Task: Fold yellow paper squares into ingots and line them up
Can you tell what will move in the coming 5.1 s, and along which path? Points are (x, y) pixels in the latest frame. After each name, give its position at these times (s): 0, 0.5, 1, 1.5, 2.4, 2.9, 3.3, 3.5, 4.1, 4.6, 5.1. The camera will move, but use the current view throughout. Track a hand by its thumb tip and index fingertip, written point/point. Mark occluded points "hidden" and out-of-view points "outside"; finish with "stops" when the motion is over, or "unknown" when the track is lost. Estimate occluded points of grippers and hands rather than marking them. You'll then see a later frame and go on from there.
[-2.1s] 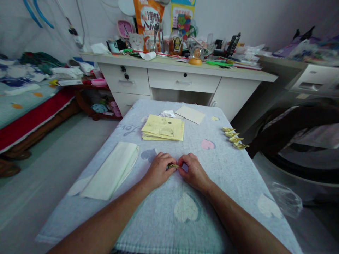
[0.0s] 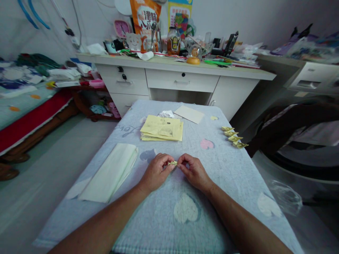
left hand: (175, 165)/(174, 166) (176, 165)/(175, 167) (176, 166)/(175, 167) (176, 166)/(173, 168) (175, 168)/(172, 169) (175, 168)/(171, 172) stops
right hand: (178, 165)/(179, 166) (176, 166)/(177, 169) (175, 167)/(177, 170) (179, 163)/(180, 167) (178, 165)/(179, 168) (176, 168)/(179, 171) (176, 167)/(179, 171) (176, 167)/(179, 171) (176, 169)/(179, 173) (176, 169)/(181, 173) (177, 170)/(181, 176)

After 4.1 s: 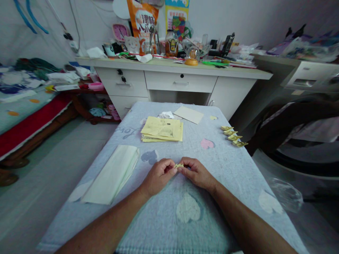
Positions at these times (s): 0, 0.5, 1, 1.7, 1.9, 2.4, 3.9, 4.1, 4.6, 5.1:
left hand: (178, 168)/(173, 173) (178, 168)/(174, 173) (178, 169)/(173, 172) (176, 168)/(174, 173) (177, 168)/(174, 173) (176, 166)/(174, 172) (177, 166)/(171, 172) (177, 166)/(173, 171) stops
right hand: (177, 169)/(180, 173) (178, 169)/(182, 173) (178, 169)/(182, 176) (176, 173)/(179, 177) (175, 172)/(180, 178) (176, 168)/(182, 175) (177, 169)/(180, 175) (177, 168)/(179, 172) (177, 169)/(179, 165) (177, 165)/(175, 168)

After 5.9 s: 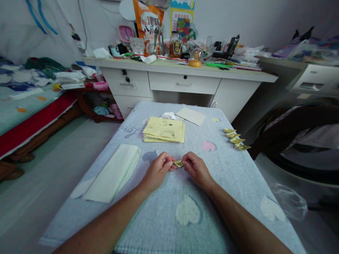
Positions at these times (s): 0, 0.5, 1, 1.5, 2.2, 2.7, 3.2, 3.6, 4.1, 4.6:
left hand: (173, 161)/(172, 164) (176, 165)/(177, 167) (173, 163)/(174, 161) (174, 163)/(175, 162) (178, 169)/(177, 164) (177, 167)/(176, 164) (178, 167)/(177, 172) (178, 168)/(176, 173) (178, 167)/(175, 170) (177, 165)/(176, 164)
right hand: (184, 162)/(183, 164) (182, 165)/(180, 167) (185, 160)/(184, 162) (183, 163)/(182, 166) (181, 164)/(181, 166) (178, 166)/(179, 170) (179, 167)/(180, 171) (180, 166)/(182, 171) (180, 165)/(182, 171) (179, 168)/(180, 158)

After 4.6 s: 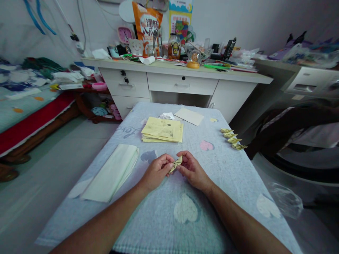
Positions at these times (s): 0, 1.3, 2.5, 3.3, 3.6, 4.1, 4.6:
left hand: (175, 164)/(174, 164) (180, 172)/(176, 168) (176, 164)/(175, 162) (177, 165)/(176, 163) (177, 167)/(176, 163) (176, 167)/(176, 161) (174, 166)/(176, 161)
right hand: (177, 167)/(178, 157) (179, 168)/(182, 165) (185, 169)/(179, 167) (184, 168)/(180, 165) (181, 166)/(179, 165) (181, 163)/(178, 165) (180, 162)/(177, 165)

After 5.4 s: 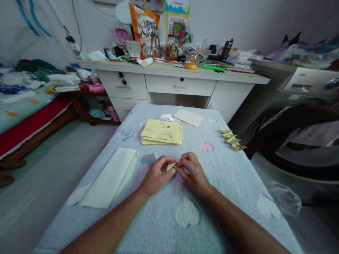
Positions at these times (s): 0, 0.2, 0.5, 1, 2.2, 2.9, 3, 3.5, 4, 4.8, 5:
folded yellow paper ingot: (172, 167) (173, 164) (174, 165) (175, 169) (177, 169) (176, 165) (176, 164) (180, 164) (180, 164) (241, 154) (240, 154)
right hand: (178, 168)/(176, 168) (178, 169)/(177, 170) (179, 170)/(179, 172) (177, 169)/(179, 173) (181, 167)/(182, 167) (179, 167)/(177, 166) (181, 165)/(178, 166) (190, 164)/(186, 158) (191, 164)/(187, 165) (253, 156)/(249, 156) (253, 155)/(248, 155)

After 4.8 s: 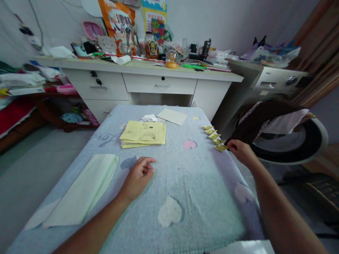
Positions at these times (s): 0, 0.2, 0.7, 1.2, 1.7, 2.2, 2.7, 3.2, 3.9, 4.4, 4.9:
creased yellow paper square: (144, 132) (144, 132) (144, 132) (144, 132) (144, 132) (144, 132) (145, 129) (145, 129) (153, 141) (156, 157) (155, 155)
left hand: (154, 169)/(156, 163) (154, 170)/(156, 163) (154, 169)/(155, 163) (153, 169)/(155, 164) (154, 169)/(156, 164) (152, 168)/(155, 163) (152, 169)/(155, 164) (151, 169)/(155, 164) (149, 163)/(144, 152) (149, 165)/(151, 157) (145, 164)/(145, 163)
right hand: (231, 148)/(228, 149) (231, 148)/(228, 148) (231, 148)/(227, 149) (233, 148)/(228, 144) (196, 144)/(192, 144) (148, 145)/(150, 133) (151, 137)/(151, 140) (148, 138)/(152, 141) (168, 145)/(171, 146) (171, 153)/(171, 151) (172, 156)/(173, 155)

